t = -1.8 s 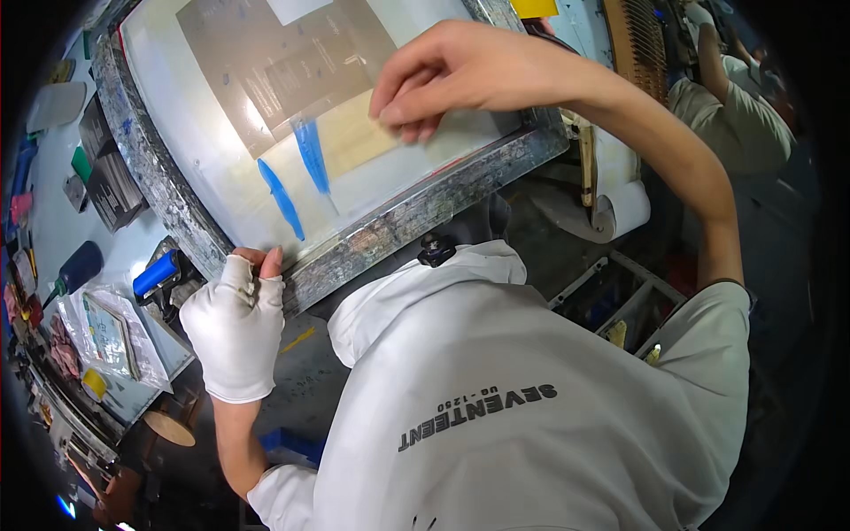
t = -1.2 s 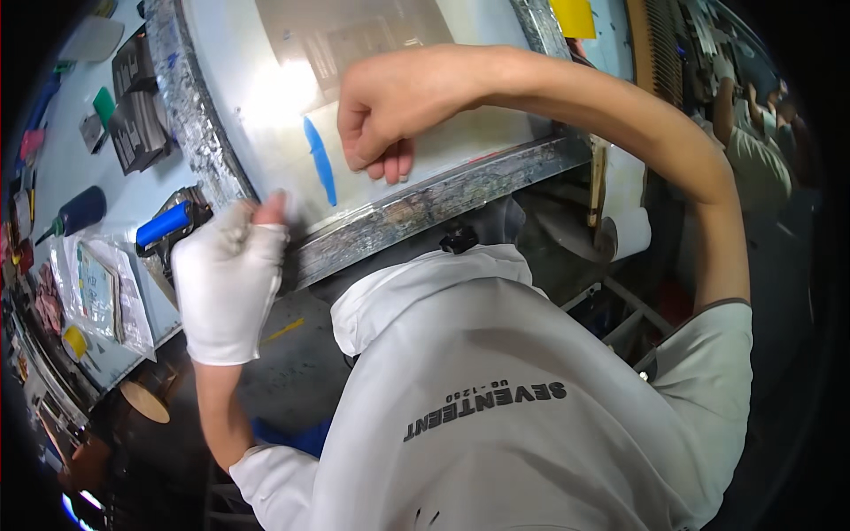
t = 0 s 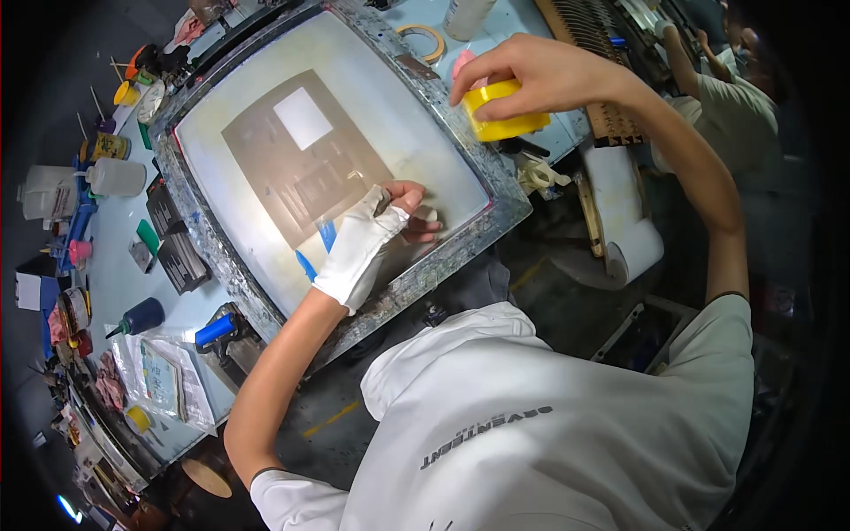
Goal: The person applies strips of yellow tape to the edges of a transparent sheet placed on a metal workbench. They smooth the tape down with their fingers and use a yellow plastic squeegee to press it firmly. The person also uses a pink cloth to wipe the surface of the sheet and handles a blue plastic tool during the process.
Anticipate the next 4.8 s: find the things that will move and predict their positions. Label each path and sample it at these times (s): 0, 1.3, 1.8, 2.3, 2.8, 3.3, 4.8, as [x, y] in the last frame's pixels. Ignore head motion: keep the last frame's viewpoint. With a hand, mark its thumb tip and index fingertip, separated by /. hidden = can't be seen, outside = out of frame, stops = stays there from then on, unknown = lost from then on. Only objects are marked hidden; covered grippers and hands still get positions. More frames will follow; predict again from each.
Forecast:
yellow tape roll: [505, 112] [478, 97] stops
small brown cutting blade: [413, 66] hidden hidden [432, 73] hidden hidden hidden
clear tape strip: hidden [313, 191] [315, 209] [305, 184] [251, 222] [238, 221] [240, 250]
left hand: [414, 193]/[421, 192] [189, 308]/[189, 323] [189, 302]/[191, 316] [185, 306]/[186, 324] [164, 339]/[166, 354] [326, 353]/[344, 326] [310, 382]/[364, 350]
right hand: [486, 117]/[466, 101] [429, 85]/[456, 94] [445, 105]/[471, 104] [415, 60]/[439, 66] [375, 99]/[377, 94] [198, 117]/[205, 110] [284, 277]/[239, 204]

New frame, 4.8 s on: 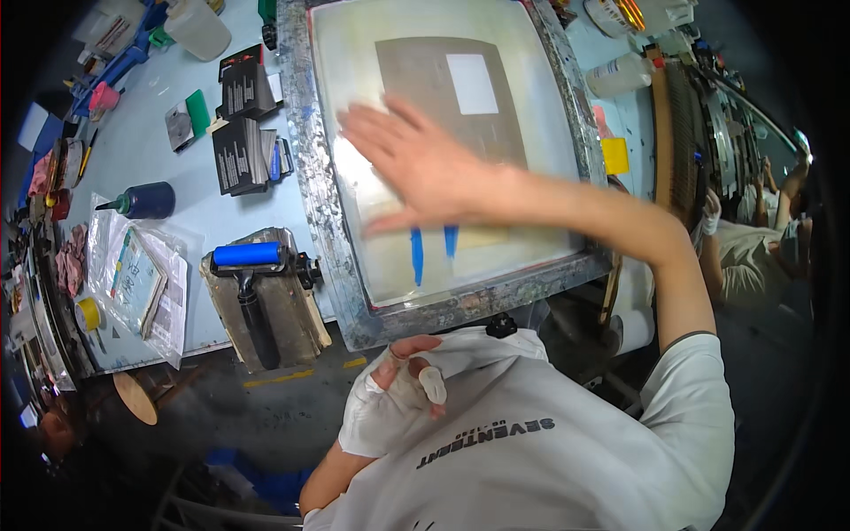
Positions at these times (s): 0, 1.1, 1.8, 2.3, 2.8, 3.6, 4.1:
yellow tape roll: [615, 155] [615, 155] [633, 187] [640, 230] [615, 155] stops
small brown cutting blade: hidden [580, 102] [580, 102] [580, 102] [580, 102] [590, 113] [596, 120]
clear tape strip: [359, 179] [373, 152] [373, 152] [373, 152] [373, 152] hidden hidden
clear tape strip: hidden hidden hidden [611, 219] [453, 175] [400, 162] [438, 150]
left hand: [380, 360]/[435, 339] [359, 186]/[368, 167] [380, 198]/[380, 181] [594, 214]/[573, 224] [247, 217]/[236, 245] [240, 221]/[236, 251] [235, 217]/[231, 245]
right hand: [367, 229]/[350, 127] [384, 238]/[347, 191] [619, 165]/[605, 154] [633, 207]/[614, 194] [604, 135]/[605, 130] [587, 149]/[602, 161] [591, 100]/[600, 111]

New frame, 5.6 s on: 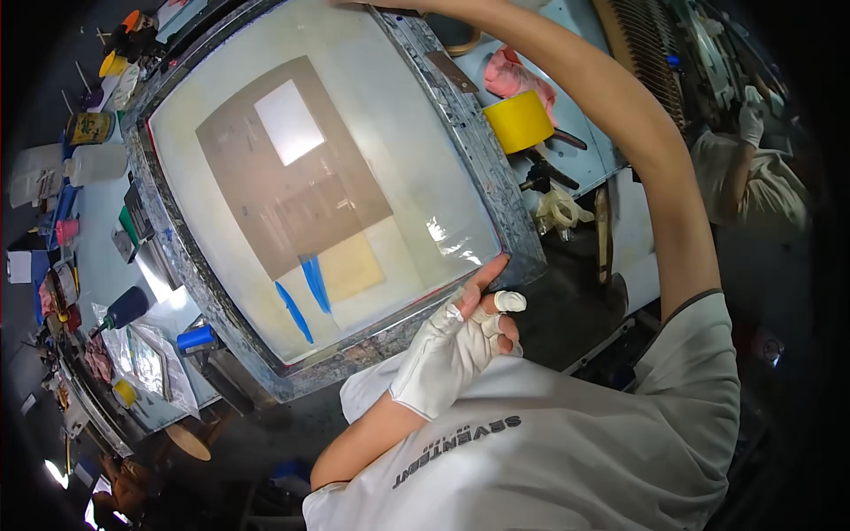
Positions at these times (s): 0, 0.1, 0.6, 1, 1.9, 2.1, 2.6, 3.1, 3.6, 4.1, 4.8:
yellow tape roll: [518, 122] [518, 122] [518, 122] [518, 122] [565, 153] [529, 192] [535, 102] [523, 109] [508, 118] stops
small brown cutting blade: [452, 72] [452, 72] [452, 72] [452, 72] [452, 72] [452, 72] [452, 72] [488, 140] [526, 200] [493, 145] [443, 76]
clear tape strip: hidden hidden hidden hidden hidden [469, 204] [305, 204] [308, 204] [307, 201] [221, 245] [443, 123]
left hand: [467, 289]/[502, 265] [465, 287]/[501, 260] [470, 288]/[507, 260] [477, 291]/[511, 271] [462, 244]/[452, 167] [443, 220]/[426, 235] [163, 340]/[168, 353] [163, 337]/[166, 355] [158, 339]/[164, 357] [128, 366]/[136, 376] [508, 302]/[539, 280]
right hand: outside outside [334, 61]/[320, 18] [469, 263]/[439, 203] [514, 137]/[503, 122] [494, 178]/[480, 169] [510, 72]/[510, 67] [468, 114]/[493, 119] [485, 155]/[505, 153] [386, 114]/[387, 98] outside

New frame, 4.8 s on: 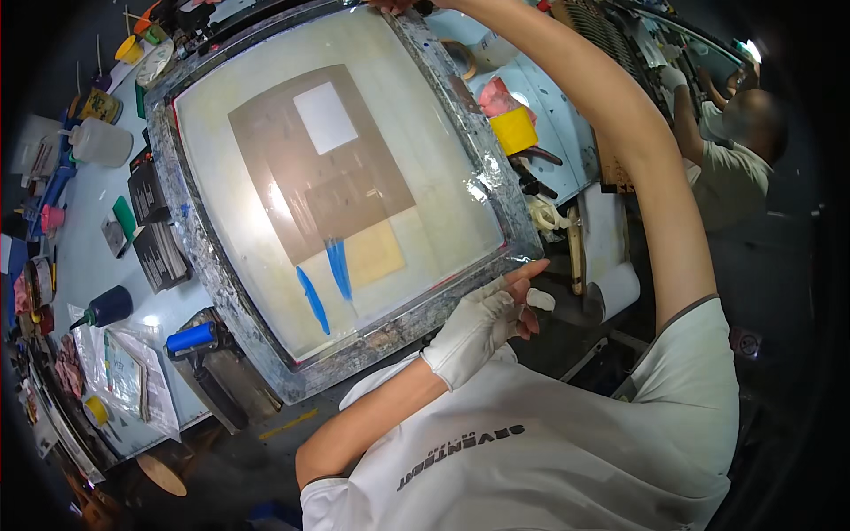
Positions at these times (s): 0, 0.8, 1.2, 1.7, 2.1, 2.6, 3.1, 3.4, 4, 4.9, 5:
clear tape strip: [461, 133] [459, 132] [442, 131] [460, 132] [456, 132] [459, 133] [460, 133] [464, 128] [460, 123] [467, 125] [468, 122]
left hand: [520, 280]/[539, 268] [523, 289]/[540, 273] [523, 291]/[539, 270] [529, 296]/[546, 272] [526, 295]/[543, 271] [530, 297]/[546, 272] [529, 301]/[548, 269] [541, 321]/[554, 291] [356, 16]/[342, 11] [484, 233]/[498, 150] [481, 230]/[491, 147]
right hand: outside/[375, 0] outside [357, 1]/outside outside outside outside [479, 155]/[508, 166] [508, 247]/[519, 268] [507, 255]/[529, 279] [513, 238]/[527, 264] [513, 239]/[527, 265]

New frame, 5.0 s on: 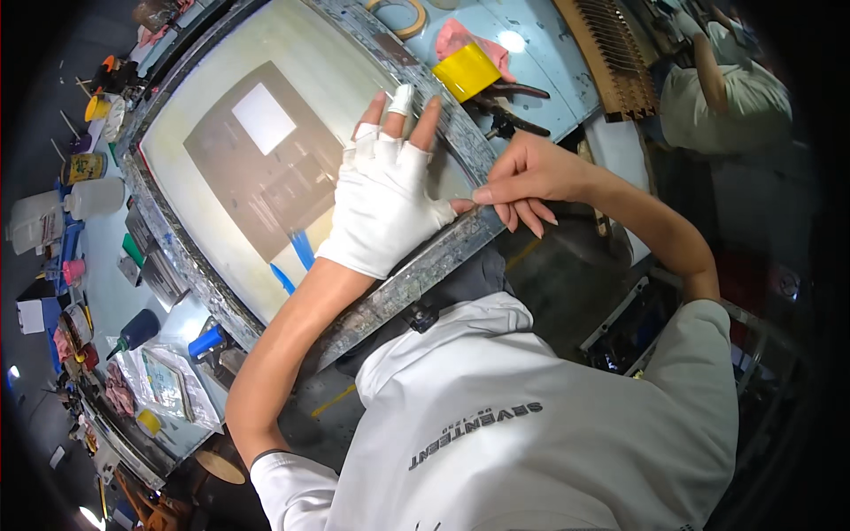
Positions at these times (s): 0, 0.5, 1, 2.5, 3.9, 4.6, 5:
small brown cutting blade: [394, 50] [394, 50] [394, 50] [414, 50] hidden hidden hidden
clear tape strip: hidden hidden hidden [277, 196] [221, 251] [213, 260] [212, 261]
left hand: [451, 189]/[431, 99] [309, 10]/outside [469, 194]/[469, 95] [179, 334]/[183, 348] [214, 400]/[213, 405] [323, 366]/[318, 364] [326, 365]/[320, 365]
right hand: [480, 195]/[509, 220] [482, 200]/[511, 224] [466, 54]/[458, 43] [390, 38]/[418, 42] [269, 37]/[270, 38] [147, 133]/[149, 132] [144, 133]/[150, 135]

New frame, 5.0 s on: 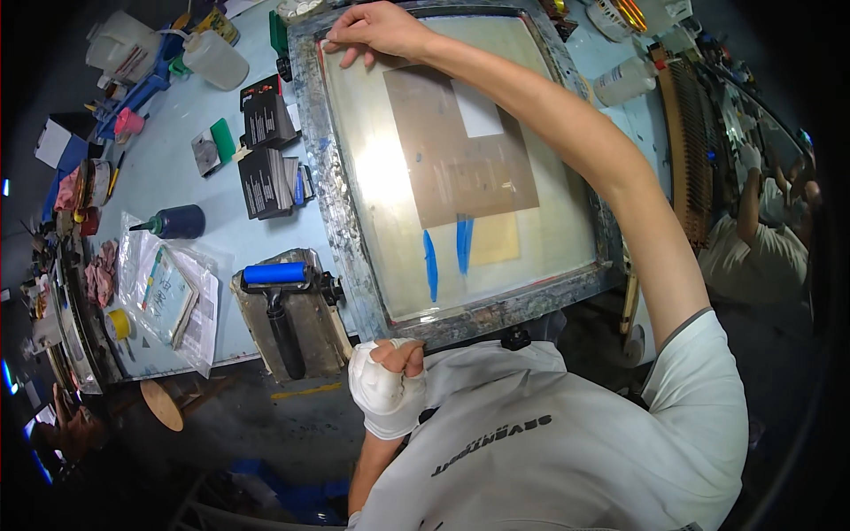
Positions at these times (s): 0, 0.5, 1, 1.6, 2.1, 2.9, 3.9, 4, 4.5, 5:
clear tape strip: [356, 192] [355, 190] [353, 188] [366, 174] [356, 187] [360, 194] [357, 195] [353, 186] stops
left hand: [417, 348]/[420, 345] [421, 345]/[423, 345] [425, 336]/[419, 345] [413, 337]/[409, 342] [415, 339]/[412, 338] [404, 344]/[416, 334] [390, 369]/[431, 351] [354, 355]/[379, 326] [367, 246]/[327, 207] [365, 243]/[330, 202]
right hand: [333, 33]/[334, 40] [337, 25]/[340, 36] [332, 31]/[347, 39] [338, 23]/[349, 32] [341, 30]/[363, 23] [353, 102]/[364, 48] [401, 306]/[378, 234] [399, 272]/[378, 222] [334, 72]/[331, 52] [330, 61]/[328, 44]

